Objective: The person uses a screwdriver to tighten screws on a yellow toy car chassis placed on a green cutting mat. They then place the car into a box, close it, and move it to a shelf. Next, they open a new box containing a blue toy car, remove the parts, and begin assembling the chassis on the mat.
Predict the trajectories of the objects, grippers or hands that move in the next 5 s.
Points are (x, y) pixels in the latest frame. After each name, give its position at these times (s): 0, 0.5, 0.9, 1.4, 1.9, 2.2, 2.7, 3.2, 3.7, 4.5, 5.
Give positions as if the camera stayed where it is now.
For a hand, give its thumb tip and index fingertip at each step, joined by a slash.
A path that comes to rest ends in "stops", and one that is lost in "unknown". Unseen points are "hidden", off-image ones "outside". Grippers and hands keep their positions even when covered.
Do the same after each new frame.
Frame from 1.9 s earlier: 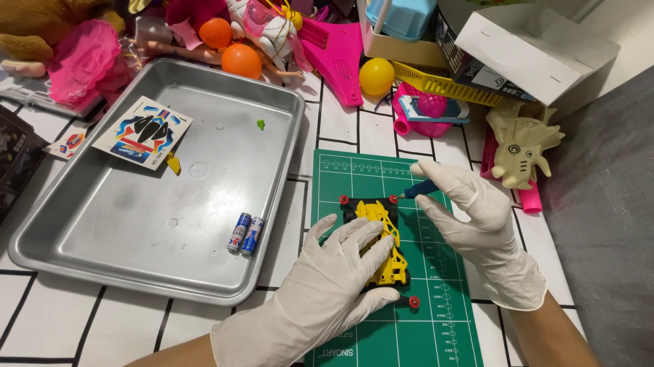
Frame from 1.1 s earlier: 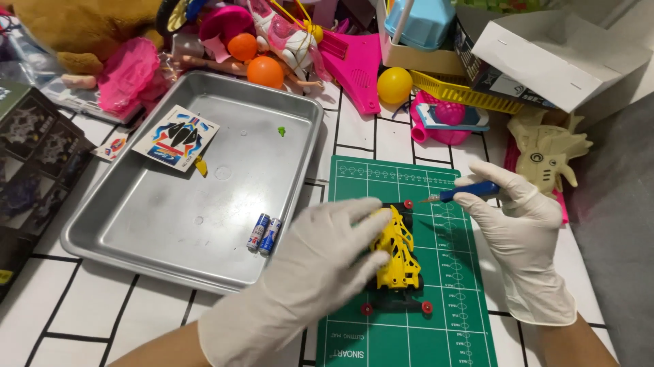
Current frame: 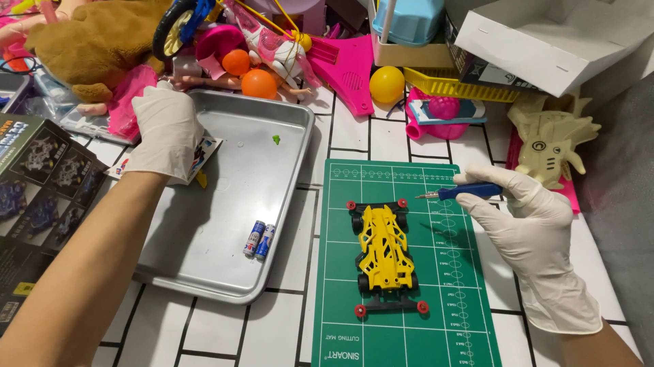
blue-handled screwdriver: (465, 191) (456, 195) (422, 234) (412, 245) (406, 253) (406, 255) (411, 250) (411, 251) (413, 209) (364, 188) (360, 191)
left hand: (190, 124)/(177, 99) (236, 124)/(228, 105) (345, 242)/(343, 235) (358, 247)/(345, 240) (350, 248)/(342, 241) (351, 249)/(341, 247) (349, 245)/(340, 246) (350, 246)/(341, 245) (349, 259)/(339, 223) (363, 282)/(361, 229) (363, 282)/(362, 228)
right hand: (460, 198)/(470, 169) (456, 205)/(466, 171) (424, 244)/(431, 214) (416, 251)/(419, 225) (414, 259)/(419, 232) (412, 264)/(414, 234) (418, 265)/(435, 216) (415, 265)/(435, 225) (416, 222)/(432, 180) (370, 194)/(364, 165) (366, 195)/(355, 170)

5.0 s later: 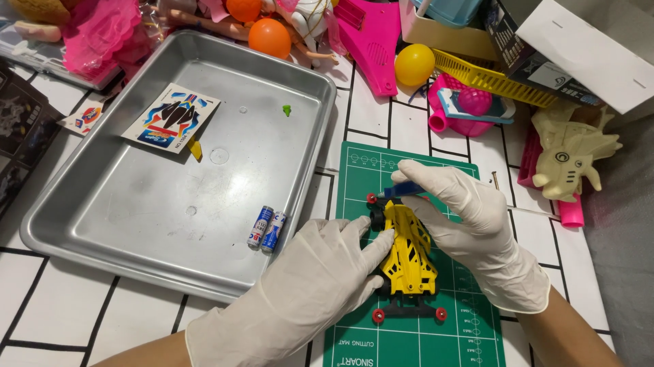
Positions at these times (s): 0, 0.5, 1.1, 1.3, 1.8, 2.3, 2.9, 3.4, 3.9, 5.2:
blue-handled screwdriver: (403, 190) (388, 182) (387, 184) (389, 183) (391, 184) (388, 189) (389, 190) (388, 194) hidden (524, 225)
yellow toy car: (407, 255) (406, 255) (406, 254) (406, 253) (406, 252) (406, 251) (406, 251) (406, 251) (405, 251) (423, 258)
left hand: (380, 284)/(387, 227) (379, 283)/(387, 229) (379, 284)/(385, 231) (378, 283)/(385, 228) (379, 283)/(384, 231) (378, 282)/(385, 228) (378, 280)/(381, 230) (376, 280)/(380, 229) (376, 277)/(383, 227) (409, 283)/(376, 188)
right hand: (405, 194)/(404, 166) (399, 185)/(387, 160) (387, 188)/(388, 160) (399, 181)/(390, 159) (399, 184)/(388, 158) (392, 194)/(384, 164) (389, 198)/(390, 168) (384, 202)/(386, 181) (389, 200)/(387, 187) (519, 243)/(525, 236)

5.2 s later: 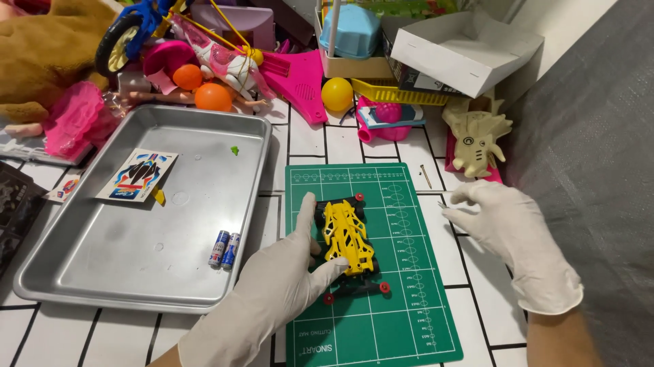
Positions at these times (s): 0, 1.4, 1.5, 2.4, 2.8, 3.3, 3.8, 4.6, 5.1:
blue-handled screwdriver: (442, 202) (465, 226) stops
yellow toy car: (346, 241) (314, 212) (302, 209) (302, 185) (351, 218) (347, 225) (349, 227) (343, 212) (343, 212)
plain cardboard box base: (465, 53) (465, 53) (462, 53) (351, 239) (353, 247) stops
left hand: (345, 266)/(309, 196) (308, 214)/(320, 208) (295, 206)/(308, 195) (293, 196)/(299, 166) (348, 223)/(326, 196) (343, 227)/(323, 236) (353, 261)/(330, 228) (140, 214)/(151, 181) (135, 200)/(138, 181)
right hand: (442, 218)/(449, 211) (468, 100)/(507, 51) (467, 93)/(486, 65) (413, 316)/(415, 312) (415, 328)/(419, 336) (415, 328)/(420, 336) (416, 330)/(419, 335) (429, 318)/(416, 307) (425, 287)/(414, 278)

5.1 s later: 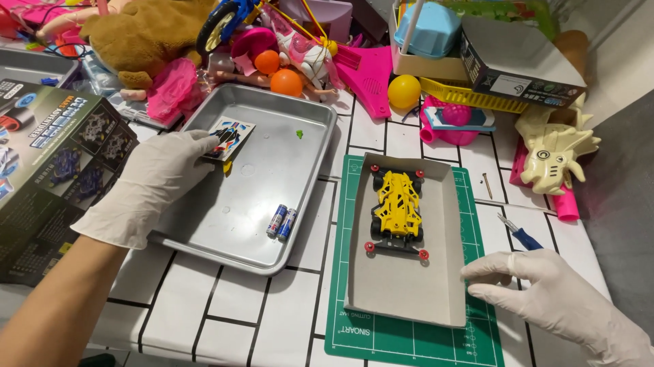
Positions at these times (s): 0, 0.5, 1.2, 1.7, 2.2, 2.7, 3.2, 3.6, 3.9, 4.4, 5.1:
colorful sticker sheet: (225, 139) (227, 129) (418, 278) (403, 284) stops
small yellow plastic car part: (227, 166) (227, 166) (227, 166) (227, 166) (228, 159) (233, 149) (412, 219) (412, 222) (409, 223) (408, 225) hidden
left hand: (210, 164)/(214, 148) (208, 121)/(215, 119) (387, 282)/(424, 265) (349, 266)/(383, 261) (229, 172)/(242, 159) (232, 156)/(241, 146) (402, 218)/(412, 211) (401, 223)/(412, 211) (394, 224)/(410, 216) (386, 228)/(393, 219) (391, 226)/(391, 221)
right hand: (473, 294)/(462, 282) (475, 289)/(463, 275) (490, 262)/(483, 249) (489, 265)/(484, 248) (488, 264)/(483, 247) (485, 260)/(480, 243) (421, 247)/(428, 218) (428, 222)/(415, 215) (423, 222)/(412, 216) (417, 225)/(415, 224) (411, 234)/(417, 231)

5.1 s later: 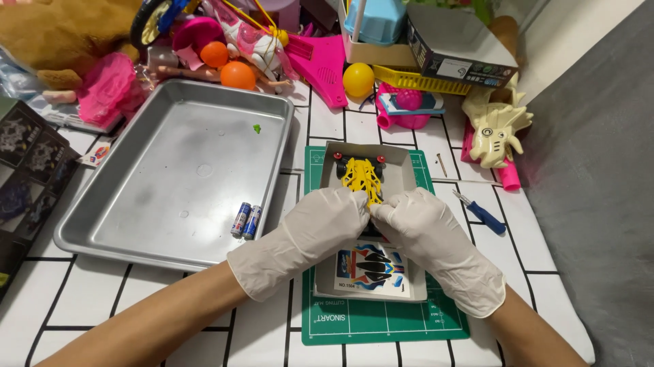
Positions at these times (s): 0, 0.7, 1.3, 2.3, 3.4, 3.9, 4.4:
printed toy car box lid: (460, 43) (450, 41) (470, 128) (389, 213) (387, 210) (382, 220) (378, 227)
left hand: (353, 214)/(353, 209) (322, 159)/(322, 140) (346, 187)/(359, 113) (346, 230)/(313, 210) (347, 222)/(305, 185) (361, 147)/(333, 151) (359, 149)/(332, 161)
right hand: (371, 219)/(377, 217) (482, 74)/(479, 30) (607, 33)/outside (417, 158)/(416, 124) (407, 146)/(408, 116) (404, 146)/(400, 127) (399, 148)/(395, 130)

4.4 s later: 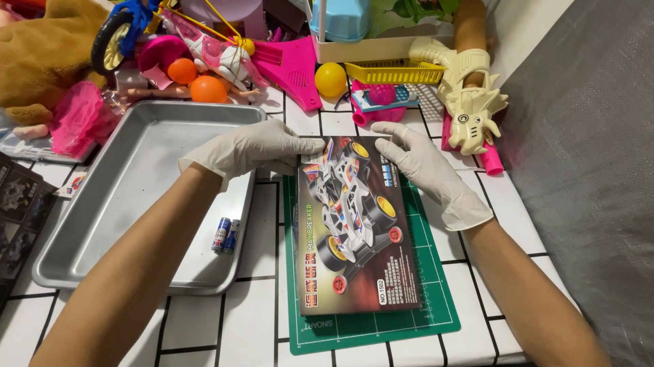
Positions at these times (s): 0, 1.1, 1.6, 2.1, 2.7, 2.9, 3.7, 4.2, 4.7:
printed toy car box lid: (356, 222) (363, 227) (370, 229) (370, 236) (370, 242) (369, 244) (369, 246) (365, 243) (359, 225)
left hand: (333, 146)/(309, 160) (326, 151)/(308, 162) (330, 152)/(314, 163) (329, 157)/(310, 164) (381, 171)/(368, 165) (385, 172)/(372, 167) (353, 212)/(344, 165) (335, 266)/(321, 229) (315, 237)/(298, 204)
right hand: (373, 140)/(369, 122) (382, 133)/(374, 116) (382, 132)/(378, 119) (379, 134)/(375, 121) (381, 135)/(378, 115) (381, 136)/(376, 116) (373, 163)/(366, 147) (379, 197)/(381, 164) (410, 157)/(399, 149)

